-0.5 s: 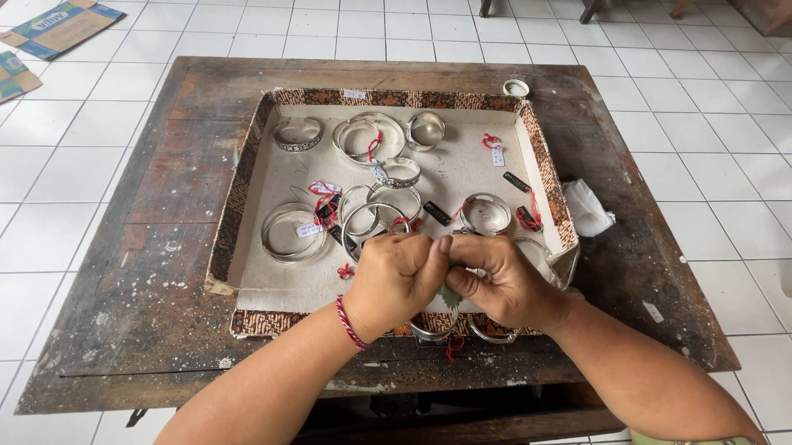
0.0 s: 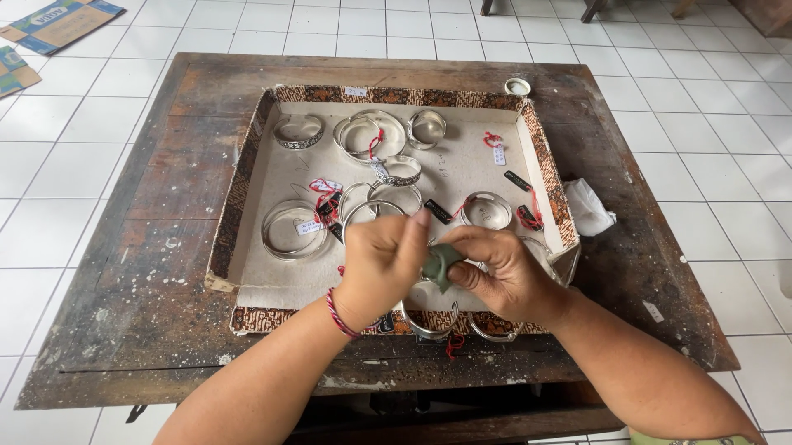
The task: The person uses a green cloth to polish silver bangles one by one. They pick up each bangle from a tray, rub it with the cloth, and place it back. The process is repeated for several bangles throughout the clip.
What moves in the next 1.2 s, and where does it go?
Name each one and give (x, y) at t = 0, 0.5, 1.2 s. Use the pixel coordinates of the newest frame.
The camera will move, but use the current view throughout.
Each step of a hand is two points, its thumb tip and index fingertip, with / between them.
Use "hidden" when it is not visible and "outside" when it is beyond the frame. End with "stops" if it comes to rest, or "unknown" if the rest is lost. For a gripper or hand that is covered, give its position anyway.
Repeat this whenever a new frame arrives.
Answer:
left hand: (429, 213)/(416, 267) (409, 199)/(403, 254) (419, 211)/(410, 263)
right hand: (443, 269)/(424, 273) (448, 262)/(434, 259) (449, 264)/(437, 276)

